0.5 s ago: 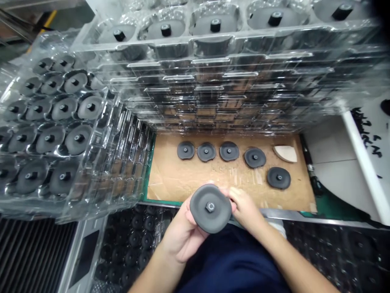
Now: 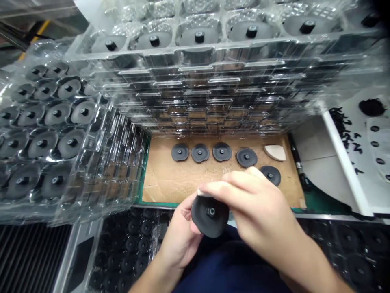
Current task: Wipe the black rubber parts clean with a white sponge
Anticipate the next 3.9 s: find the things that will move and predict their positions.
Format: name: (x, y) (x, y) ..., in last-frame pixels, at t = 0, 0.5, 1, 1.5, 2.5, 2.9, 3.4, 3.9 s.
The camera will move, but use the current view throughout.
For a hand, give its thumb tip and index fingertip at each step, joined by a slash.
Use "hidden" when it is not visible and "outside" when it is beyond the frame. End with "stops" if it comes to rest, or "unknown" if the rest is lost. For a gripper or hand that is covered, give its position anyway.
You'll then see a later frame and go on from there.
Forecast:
black rubber disc: (200, 207) (199, 208) (198, 212) (201, 219) (196, 200) (201, 216) (191, 202) (208, 205)
white wedge sponge: (200, 192) (186, 189) (230, 178) (179, 200) (185, 224) (202, 195) (211, 180) (211, 180)
right hand: (212, 197)/(192, 200) (213, 195)/(189, 197) (231, 185)/(221, 175) (214, 200)/(191, 201) (207, 221)/(187, 217) (205, 193)/(185, 204) (226, 178)/(217, 175) (230, 208)/(217, 197)

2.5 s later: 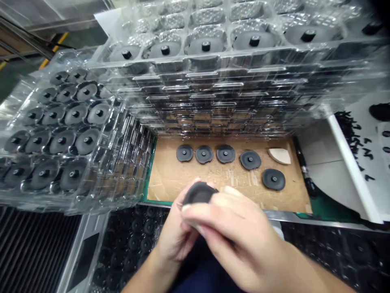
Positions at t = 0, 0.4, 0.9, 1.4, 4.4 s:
black rubber disc: (200, 198) (205, 213) (196, 199) (212, 203) outside
white wedge sponge: (190, 216) (206, 193) (215, 180) stops
left hand: (199, 216)/(201, 184) (198, 209)/(210, 187) (168, 193)/(198, 175) (215, 225)/(191, 174) (207, 231)/(203, 206)
right hand: (211, 215)/(192, 210) (210, 188)/(190, 198) (231, 178)/(221, 174) (233, 208)/(221, 194) (197, 217)/(192, 204)

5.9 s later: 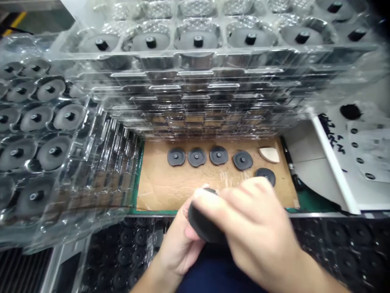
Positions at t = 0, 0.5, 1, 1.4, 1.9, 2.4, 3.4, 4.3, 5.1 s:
black rubber disc: (204, 217) (218, 213) (203, 191) (200, 194) (200, 197) (199, 195) (199, 198) (195, 197) (202, 199)
white wedge sponge: (200, 194) (234, 165) (226, 186) (229, 184) (209, 218) (211, 208) (203, 206) (233, 236) (238, 244)
left hand: (204, 209)/(210, 191) (213, 222)/(216, 186) (194, 190)/(193, 173) (192, 194)/(194, 178) (200, 201)/(193, 181) (199, 198)/(194, 179) (202, 204)/(195, 181) (199, 201)/(186, 175) (200, 202)/(197, 181)
right hand: (221, 212)/(200, 205) (233, 166)/(222, 159) (223, 191)/(222, 180) (231, 181)/(227, 176) (218, 215)/(206, 212) (218, 201)/(207, 199) (217, 209)/(203, 205) (228, 230)/(222, 233) (232, 237)/(227, 238)

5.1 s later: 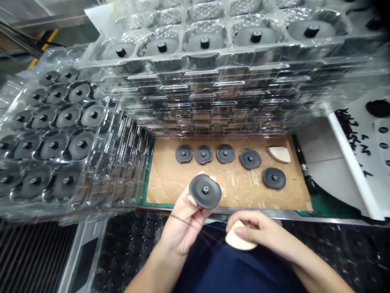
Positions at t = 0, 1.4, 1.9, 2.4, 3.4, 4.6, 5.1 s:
black rubber disc: (205, 191) (215, 218) (220, 224) (211, 225) hidden (210, 221) (206, 205)
white wedge sponge: (239, 237) (237, 199) (218, 215) (199, 210) (192, 211) hidden (245, 214)
left hand: (203, 194)/(201, 175) (199, 221)/(217, 193) (212, 233)/(224, 207) (212, 232)/(209, 187) (206, 219)/(201, 185) (199, 224)/(218, 201) (194, 209)/(205, 181)
right hand: (234, 230)/(230, 232) (235, 192)/(228, 188) (231, 216)/(206, 217) (226, 210)/(200, 207) (206, 207)/(190, 200) (221, 208)/(200, 215) (253, 202)/(243, 197)

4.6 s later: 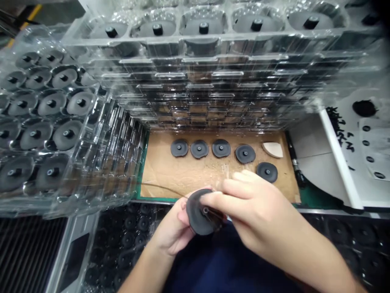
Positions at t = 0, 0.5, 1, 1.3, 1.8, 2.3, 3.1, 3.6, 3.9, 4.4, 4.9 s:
black rubber disc: (204, 212) (200, 197) (197, 203) (203, 211) (203, 196) (201, 183) (214, 198) (203, 215) (196, 226) (196, 227) outside
white wedge sponge: hidden (244, 201) (204, 222) (215, 228) (234, 173) (226, 186) (235, 204) (212, 187) (204, 181) (207, 181) (207, 181)
left hand: (193, 214)/(212, 193) (189, 200)/(200, 175) (201, 203)/(200, 184) (207, 227)/(202, 188) (190, 203)/(202, 180) (192, 181)/(196, 171) (218, 209)/(208, 177) unknown
right hand: (215, 199)/(194, 206) (246, 193)/(236, 189) (198, 215)/(184, 216) (216, 226)/(202, 229) (232, 171)/(226, 165) (228, 188)/(224, 180) (233, 202)/(219, 198) (209, 202)/(187, 201) (207, 178)/(202, 173) (220, 214)/(214, 195) outside/(172, 288)

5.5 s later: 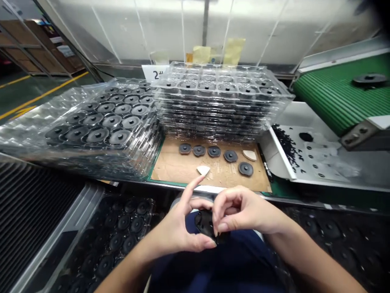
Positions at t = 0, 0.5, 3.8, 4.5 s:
black rubber disc: (210, 225) (255, 241) hidden hidden
black rubber disc: (369, 81) (369, 81) (236, 147) (183, 167)
left hand: (214, 243)/(201, 176) (257, 270)/(247, 188) (196, 157)/(205, 156) (177, 153)/(179, 153)
right hand: (217, 231)/(215, 221) (267, 259)/(265, 244) (235, 145)/(230, 114) (200, 173)/(195, 172)

